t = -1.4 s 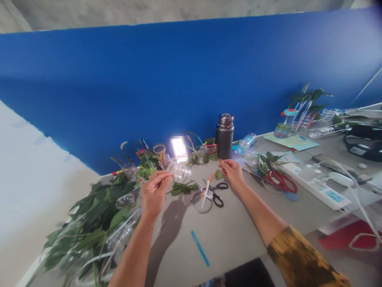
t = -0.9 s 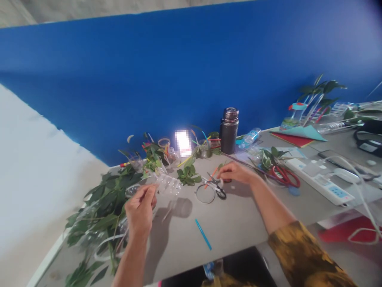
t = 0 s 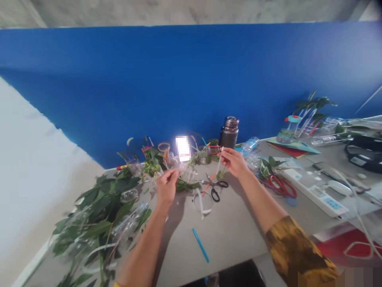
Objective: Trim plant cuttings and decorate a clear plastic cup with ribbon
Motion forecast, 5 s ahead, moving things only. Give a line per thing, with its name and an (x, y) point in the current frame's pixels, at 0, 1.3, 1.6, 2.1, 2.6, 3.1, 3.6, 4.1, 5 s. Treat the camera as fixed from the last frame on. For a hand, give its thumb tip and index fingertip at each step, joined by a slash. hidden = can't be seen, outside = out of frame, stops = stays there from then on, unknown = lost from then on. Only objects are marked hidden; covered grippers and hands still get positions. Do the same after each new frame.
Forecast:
clear plastic cup: (187, 173) (194, 186) (195, 188) (195, 184) (189, 189) (190, 190) (187, 191) (194, 176) (194, 175)
short white ribbon strip: (219, 163) hidden hidden (199, 164) (193, 172) (191, 178) (191, 182) (200, 168) (202, 170)
left hand: (180, 171)/(180, 174) (188, 179)/(187, 183) (190, 183)/(188, 187) (190, 180)/(189, 185) (185, 179)/(181, 180) (186, 180)/(182, 181) (186, 179)/(183, 179) (187, 179)/(186, 174) (195, 184)/(186, 174)
right hand: (219, 153)/(220, 154) (193, 176)/(191, 180) (192, 177)/(190, 179) (192, 168)/(194, 173) (192, 175)/(194, 175) (190, 181)/(192, 183) (189, 183)/(189, 181) (196, 171)/(201, 174) (194, 179)/(197, 178)

